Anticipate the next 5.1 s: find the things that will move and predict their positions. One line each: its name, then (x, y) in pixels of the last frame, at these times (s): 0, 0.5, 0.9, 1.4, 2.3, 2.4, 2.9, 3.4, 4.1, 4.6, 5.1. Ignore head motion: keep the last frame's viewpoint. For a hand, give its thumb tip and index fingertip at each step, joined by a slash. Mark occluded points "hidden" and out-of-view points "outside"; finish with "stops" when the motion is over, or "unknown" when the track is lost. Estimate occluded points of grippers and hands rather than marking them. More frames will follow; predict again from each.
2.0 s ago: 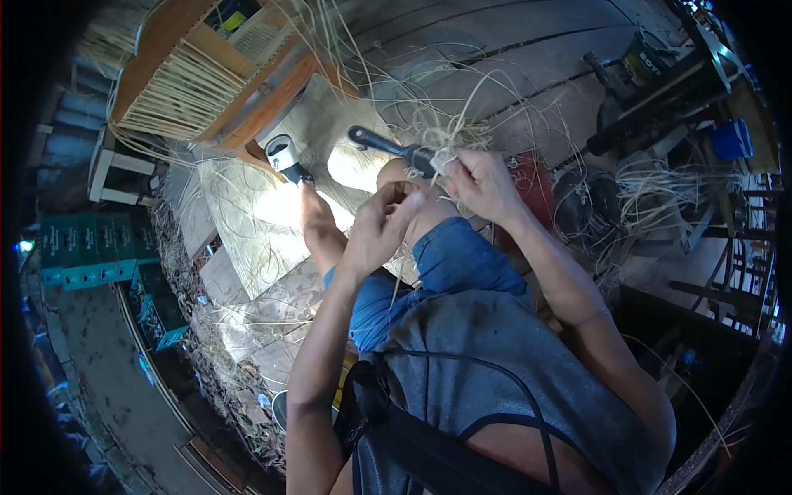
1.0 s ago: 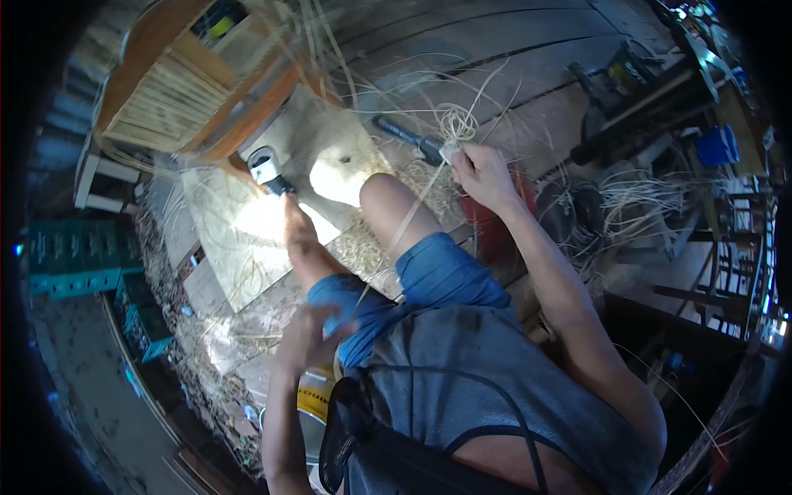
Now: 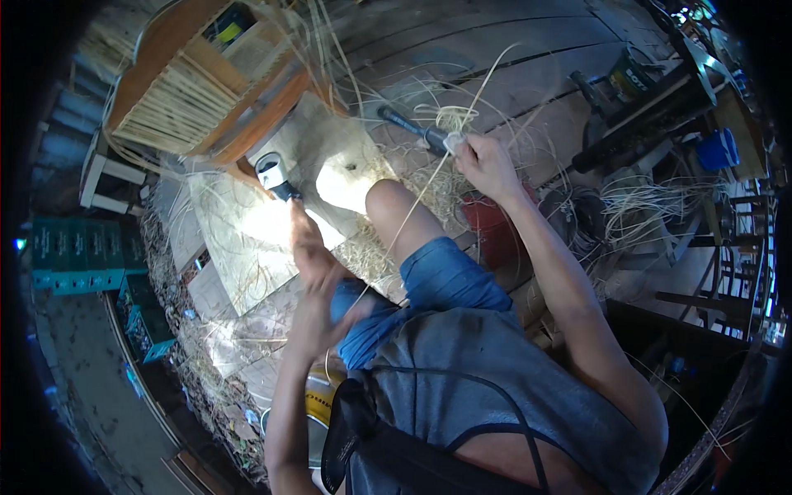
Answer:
black two-handled spokeshave: (437, 140) (404, 204) (463, 100) (414, 178) (388, 181) (387, 183) (384, 206) (454, 80) (417, 141) (520, 45) (483, 124)
long thin rattan strip: (417, 202) (419, 220) (423, 192) (428, 194) (405, 191) (404, 192) (404, 210) (422, 195) (323, 203) outside outside
left hand: (370, 310)/(350, 280) (415, 233)/(410, 247) (346, 350)/(340, 345) (429, 202)/(423, 217) (396, 208)/(399, 224) (397, 207)/(401, 224) (397, 224)/(398, 239) (369, 307)/(365, 322) (229, 270)/(232, 260) unknown
right hand: (456, 144)/(457, 152) (429, 202)/(435, 207) (484, 109)/(486, 120) (441, 182)/(443, 186) (411, 184)/(417, 196) (411, 187)/(417, 199) (406, 210)/(414, 223) (474, 91)/(472, 106) (434, 133)/(432, 144) (532, 49)/(524, 55) (492, 121)/(489, 133)

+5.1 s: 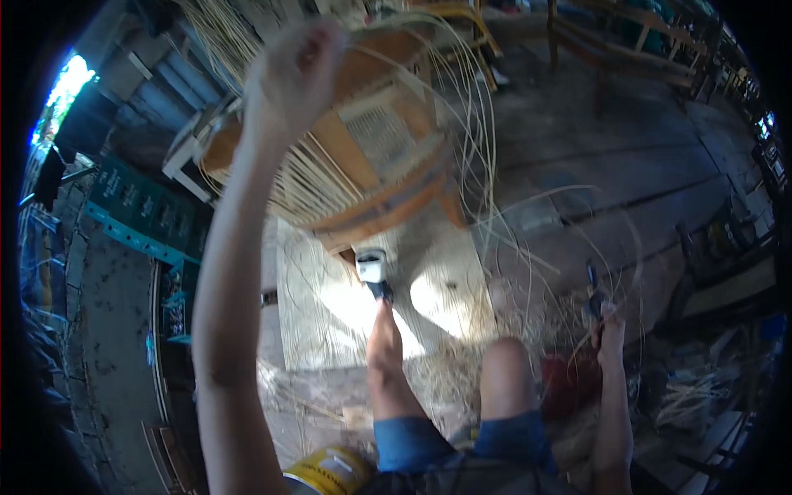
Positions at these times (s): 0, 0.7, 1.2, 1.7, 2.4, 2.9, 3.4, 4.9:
black two-handled spokeshave: (596, 304) (701, 331) (673, 221) (635, 209) (625, 165) (657, 287) (464, 408) (464, 356)
long thin rattan strip: (427, 89) (634, 388) (319, 222) (452, 55) (469, 27) (401, 24) hidden hidden
left hand: (342, 40)/(335, 31) (574, 419)/(601, 387) (69, 223)/(72, 231) (220, 106)/(220, 108) (221, 86)/(210, 98) (208, 98)/(207, 100) (446, 391)/(482, 387) (293, 85)/(306, 80)
right hand: (605, 304)/(599, 316) (711, 346)/(693, 356) (685, 226)/(678, 234) (646, 210)/(640, 225) (640, 165)/(631, 177) (664, 283)/(653, 289) (490, 406)/(477, 403) (474, 351)/(473, 362)

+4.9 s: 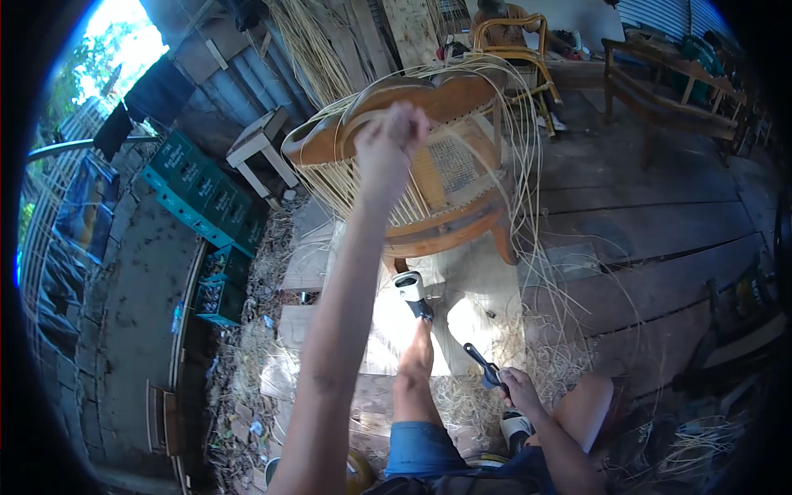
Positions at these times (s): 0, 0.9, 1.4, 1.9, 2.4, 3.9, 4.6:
black two-handled spokeshave: (493, 375) (463, 377) (464, 200) (470, 127) (507, 33) (522, 397) (501, 412)
long thin rattan strip: hidden (430, 89) (431, 95) (443, 105) (410, 100) (512, 377) hidden
left hand: (401, 110)/(411, 108) (366, 85)/(366, 75) (372, 96)/(365, 78) (422, 134)/(409, 102) (345, 211)/(347, 204) (504, 399)/(509, 370) (480, 408)/(498, 398)
right hand: (503, 371)/(500, 383) (475, 374)/(470, 384) (482, 201)/(476, 221) (494, 118)/(489, 134) (506, 20)/(502, 24) (545, 395)/(532, 399) (518, 415)/(510, 421)

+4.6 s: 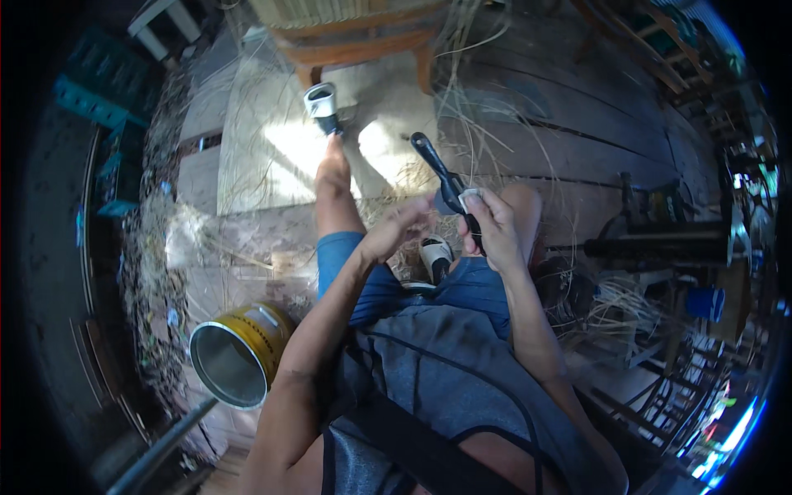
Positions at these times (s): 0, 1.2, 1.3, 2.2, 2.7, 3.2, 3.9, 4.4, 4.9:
black two-handled spokeshave: (453, 193) (433, 225) (445, 232) (446, 239) (418, 216) (623, 140) (625, 133) (641, 104) (613, 99)
long thin rattan strip: hidden hidden hidden hidden (255, 216) (466, 200) (482, 176) (458, 97) (475, 210)
left hand: (421, 203)/(434, 200) (309, 247)/(308, 241) (325, 255)/(320, 248) (313, 235)/(312, 229) (367, 249)/(370, 237) (329, 263)/(327, 274) (351, 235)/(344, 216) (262, 165)/(263, 163) (242, 174)/(254, 168)
right hand: (473, 197)/(463, 206) (442, 218)/(433, 230) (453, 223)/(444, 233) (452, 232)/(447, 242) (429, 204)/(404, 217) (638, 144)/(618, 122) (634, 138)/(610, 132) (657, 105)/(650, 104) (639, 104)/(629, 105)

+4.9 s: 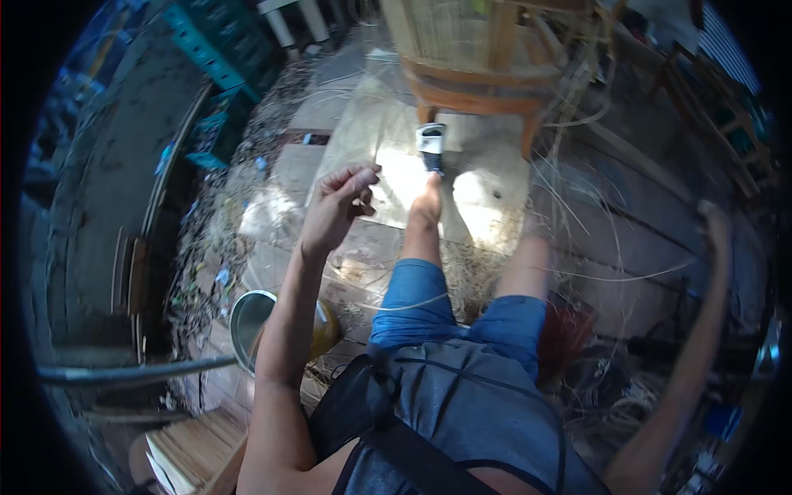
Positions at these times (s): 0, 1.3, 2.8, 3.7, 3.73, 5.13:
black two-handled spokeshave: (702, 213) (643, 249) (505, 250) (528, 252) (525, 251) (600, 243)
long thin rattan strip: (557, 277) (512, 255) (485, 270) (527, 272) (524, 271) (544, 275)
left hand: (381, 167)/(391, 167) (409, 199)/(419, 196) (474, 289)/(472, 291) (528, 274)/(513, 273) (528, 273)/(513, 272) (472, 297)/(463, 299)
right hand: (722, 223)/(714, 222) (650, 254)/(640, 251) (518, 259)/(513, 276) (540, 260)/(535, 273) (538, 260)/(533, 274) (610, 252)/(599, 266)

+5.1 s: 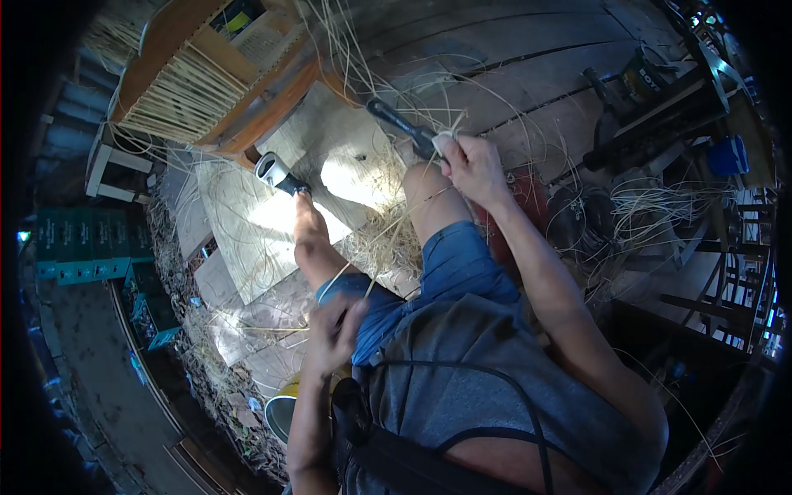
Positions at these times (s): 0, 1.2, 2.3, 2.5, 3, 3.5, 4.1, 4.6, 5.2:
black two-handled spokeshave: (424, 142) (389, 136) (355, 180) (357, 195) (357, 133) (343, 217) (362, 190) (388, 91) (313, 236)
long thin rattan strip: (398, 225) (372, 210) (372, 202) (372, 215) (367, 217) (354, 253) (377, 206) (366, 214) (327, 256)
left hand: (361, 305)/(360, 310) (337, 312)/(328, 296) (369, 219)/(362, 210) (373, 229)/(377, 238) (336, 318)/(323, 294) (347, 274)/(352, 279) (374, 218)/(375, 222) (341, 335)/(341, 339) (327, 274)/(330, 286)
right hand: (440, 140)/(447, 158) (411, 139)/(421, 154) (374, 177)/(393, 190) (378, 191)/(396, 201) (378, 134)/(394, 149) (360, 209)/(369, 212) (377, 190)/(399, 203) (402, 87)/(411, 94) (326, 224)/(344, 229)

